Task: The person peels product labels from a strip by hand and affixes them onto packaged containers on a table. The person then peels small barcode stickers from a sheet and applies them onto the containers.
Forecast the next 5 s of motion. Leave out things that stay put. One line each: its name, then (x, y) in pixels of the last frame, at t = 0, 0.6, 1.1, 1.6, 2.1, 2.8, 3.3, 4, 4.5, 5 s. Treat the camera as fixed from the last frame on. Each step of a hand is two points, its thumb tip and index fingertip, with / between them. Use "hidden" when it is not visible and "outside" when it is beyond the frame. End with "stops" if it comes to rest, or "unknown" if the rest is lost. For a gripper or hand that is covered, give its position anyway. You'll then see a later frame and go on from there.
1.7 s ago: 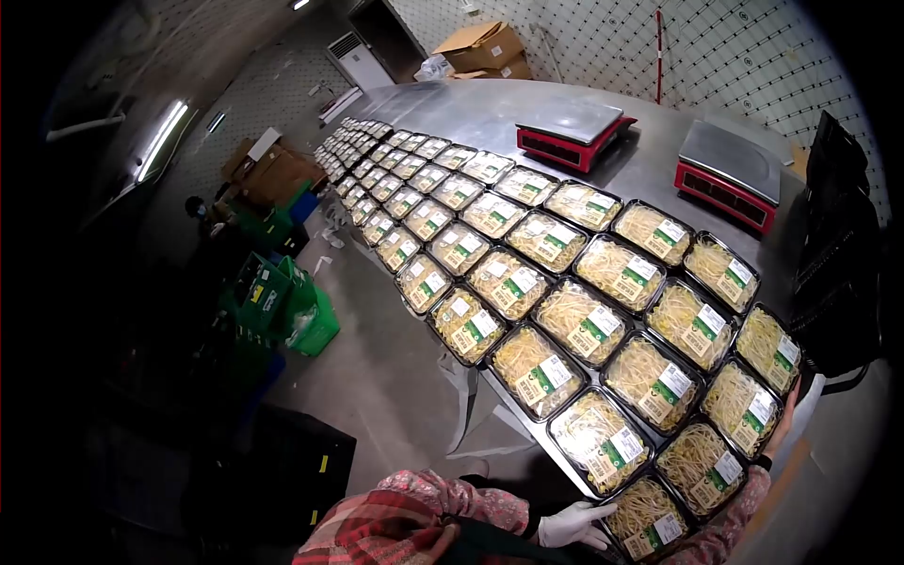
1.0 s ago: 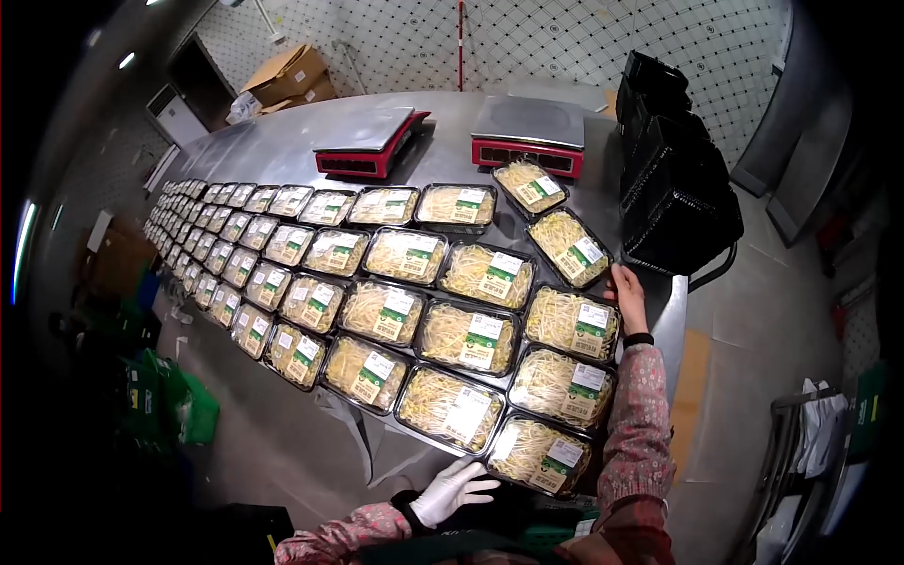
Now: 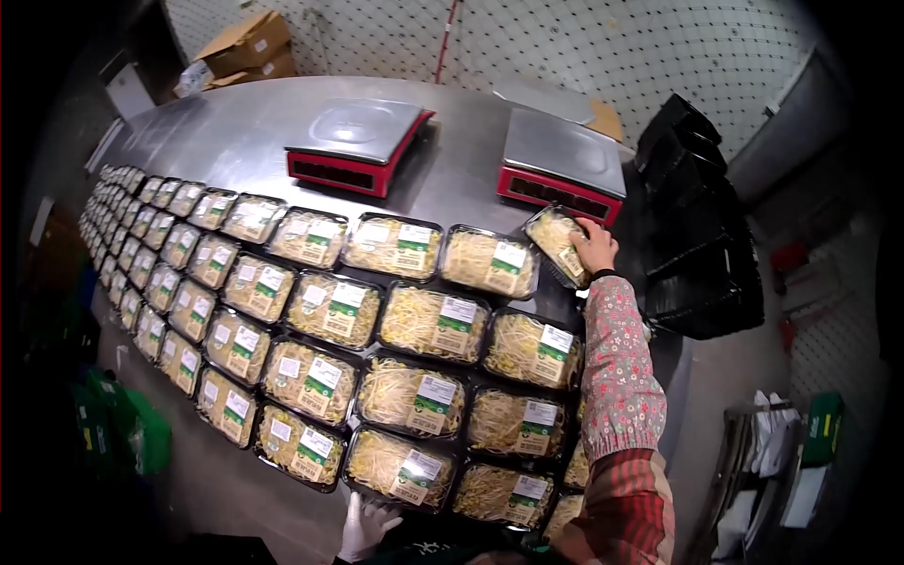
black tray of packaged bean sprouts: (562, 244) (574, 305) stops
black tray of packaged bean sprouts: (602, 303) (593, 284) (655, 354) (645, 340) stops
white sheet of small green stickers: hidden hidden (603, 544) (603, 544) (603, 544) outside outside outside outside outside
left hand: (351, 494)/(374, 487) (356, 489)/(383, 488) (361, 511)/(379, 502) (528, 544)/(535, 540) (510, 563)/(515, 554) outside outside outside outside outside
right hand: (569, 236)/(578, 220) (609, 263)/(599, 254) (684, 327)/(685, 317) (710, 396)/(709, 383) outside outside outside outside outside outside

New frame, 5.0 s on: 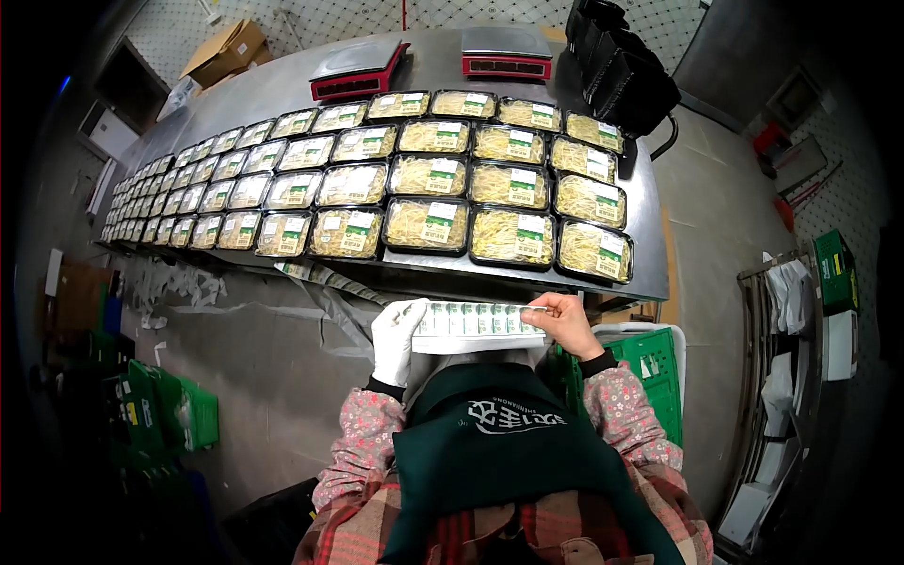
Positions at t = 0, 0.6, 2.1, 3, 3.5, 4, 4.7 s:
white sheet of small green stickers: (477, 325) (463, 319) (403, 341) (376, 347) (360, 343) (402, 286) (344, 264)
left hand: (420, 304)/(424, 307) (405, 299)/(408, 311) (362, 333)/(362, 330) (338, 346)/(339, 345) (321, 347)/(323, 345) (364, 284)/(364, 283) (308, 269)/(308, 268)
right hand: (524, 316)/(523, 313) (517, 299)/(520, 302) (498, 234)/(513, 219) (420, 220)/(429, 224) (414, 225)/(422, 220) (423, 266)/(420, 262) (415, 168)/(427, 151)

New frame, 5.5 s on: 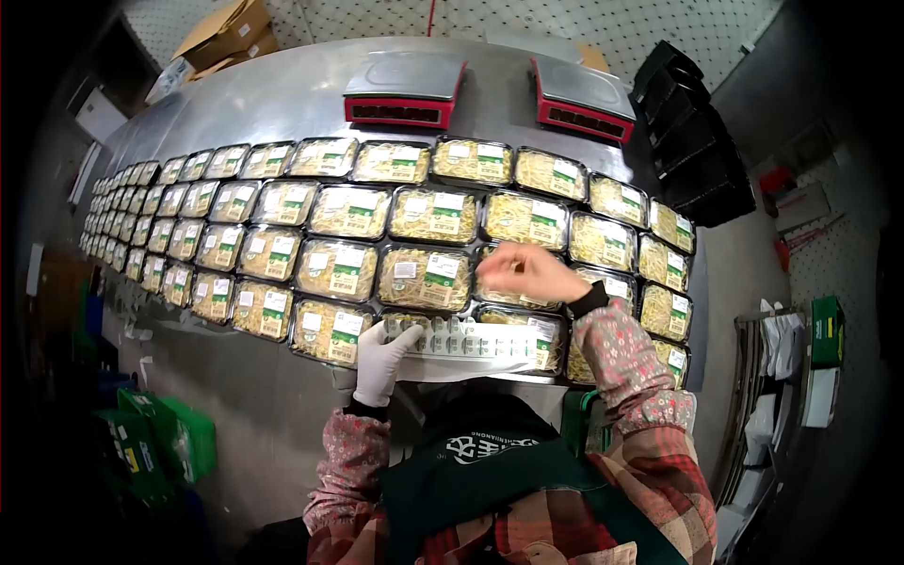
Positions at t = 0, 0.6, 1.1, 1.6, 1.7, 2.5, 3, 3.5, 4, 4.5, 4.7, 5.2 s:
white sheet of small green stickers: (463, 347) (469, 334) (472, 331) (543, 324) (550, 325) (553, 362) (557, 374) (582, 386) (585, 392) (606, 376) (610, 367) (606, 352)
left hand: (416, 328)/(416, 325) (424, 317)/(425, 317) (421, 319)/(420, 319) (490, 299)/(493, 306) (501, 296)/(503, 309) (508, 327)/(514, 334) (524, 339)/(520, 350) (570, 368)/(566, 367) (570, 367)/(566, 368) (581, 353)/(578, 352) (582, 349)/(578, 351) (576, 336)/(568, 341)
right hand: (488, 280)/(484, 271) (549, 166)/(557, 159) (599, 179)/(608, 180) (616, 202)/(631, 205) (617, 203)/(625, 204) (596, 243)/(604, 233) (596, 301)/(602, 310) (578, 354)/(579, 339) (668, 367)/(672, 361) (671, 351)/(680, 351) (663, 318)/(662, 323) (657, 329)/(662, 309)

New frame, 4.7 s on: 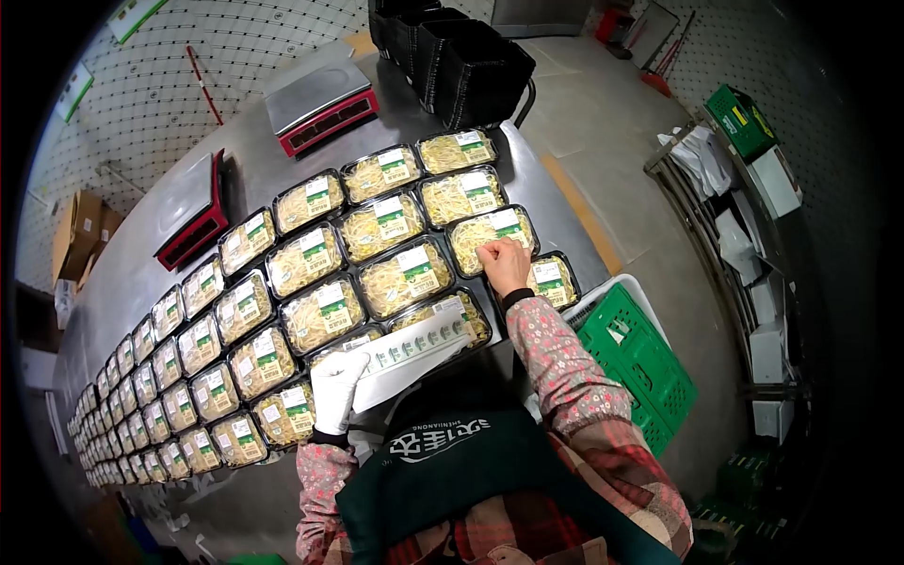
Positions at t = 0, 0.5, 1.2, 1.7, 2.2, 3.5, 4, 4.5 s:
white sheet of small green stickers: (412, 353) (390, 346) (384, 351) (383, 357) (382, 358) (372, 335) (430, 300) (640, 337)
left hand: (364, 358)/(363, 361) (346, 352)/(347, 359) (323, 344)/(326, 337) (326, 344)/(327, 339) (333, 338)/(333, 337) (314, 339)/(312, 336) (376, 292)/(375, 291) (411, 313)/(409, 298)
right hand: (481, 251)/(488, 254) (437, 285)/(432, 259) (416, 299)/(426, 308) (412, 311)/(418, 311) (427, 325)/(418, 315) (447, 155)/(454, 156) (485, 251)/(473, 242) (635, 364)/(635, 365)

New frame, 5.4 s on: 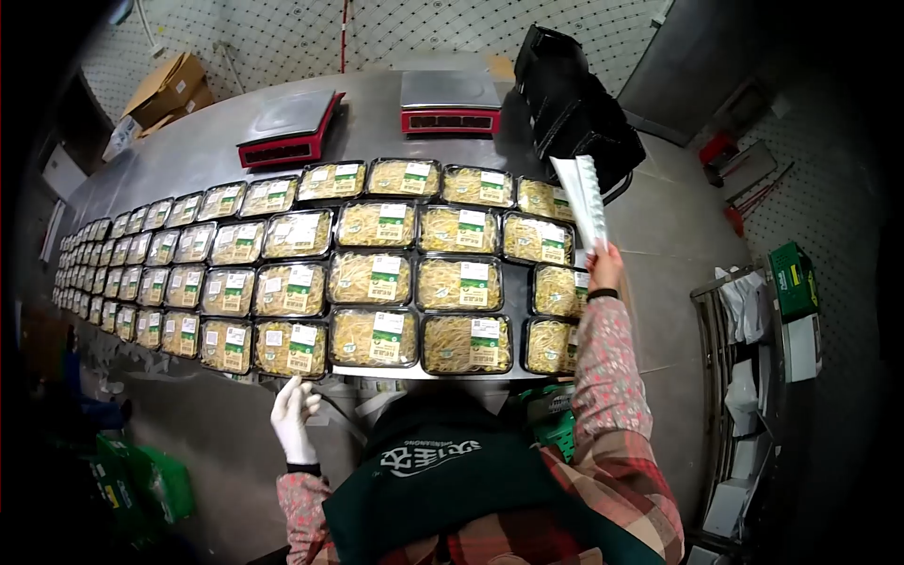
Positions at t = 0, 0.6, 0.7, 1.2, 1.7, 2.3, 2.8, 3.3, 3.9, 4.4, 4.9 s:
white sheet of small green stickers: (583, 202) (538, 175) (540, 176) (512, 167) hidden hidden hidden hidden hidden hidden hidden
left hand: (296, 390)/(297, 378) (288, 413)/(286, 403) (286, 421)/(283, 413) (271, 402)/(268, 397) (241, 397)/(243, 396) (360, 513)/(360, 513) (289, 552)/(294, 551) (222, 516)/(224, 514) (131, 432)/(133, 432) (110, 414)/(112, 414) (110, 394)/(109, 392)
right hand: (596, 243)/(598, 240) (551, 199)/(554, 201) (552, 199)/(553, 201) (536, 224)/(539, 220) (437, 370)/(435, 366) (334, 431)/(333, 427) (241, 494)/(242, 490) (168, 464)/(171, 461) (96, 383)/(99, 381) (105, 334)/(107, 330) (121, 309)/(119, 305)

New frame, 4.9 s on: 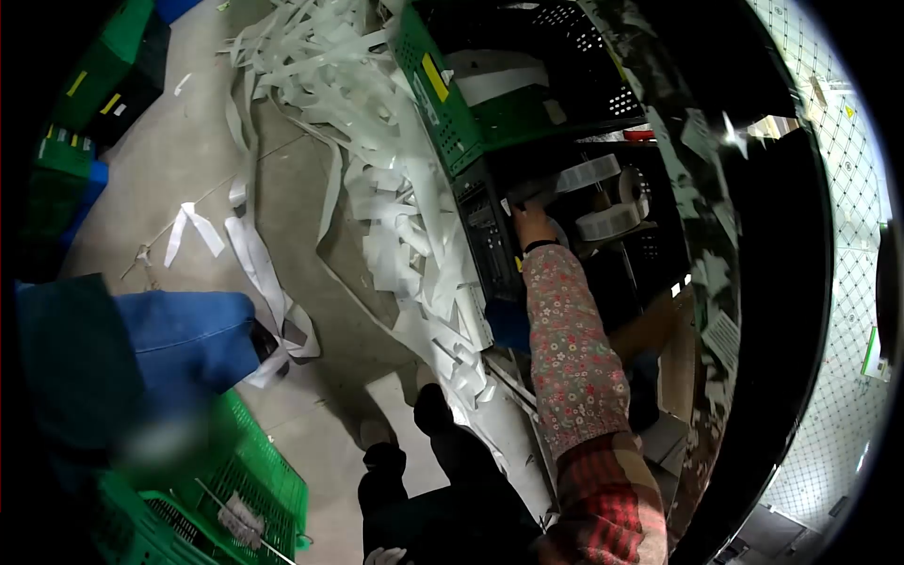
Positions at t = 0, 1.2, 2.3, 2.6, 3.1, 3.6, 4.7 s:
long white strip of labels: (582, 175) outside hidden hidden outside outside outside
left hand: (409, 562)/(402, 553) outside unknown
right hand: (517, 224)/(517, 204) outside unknown

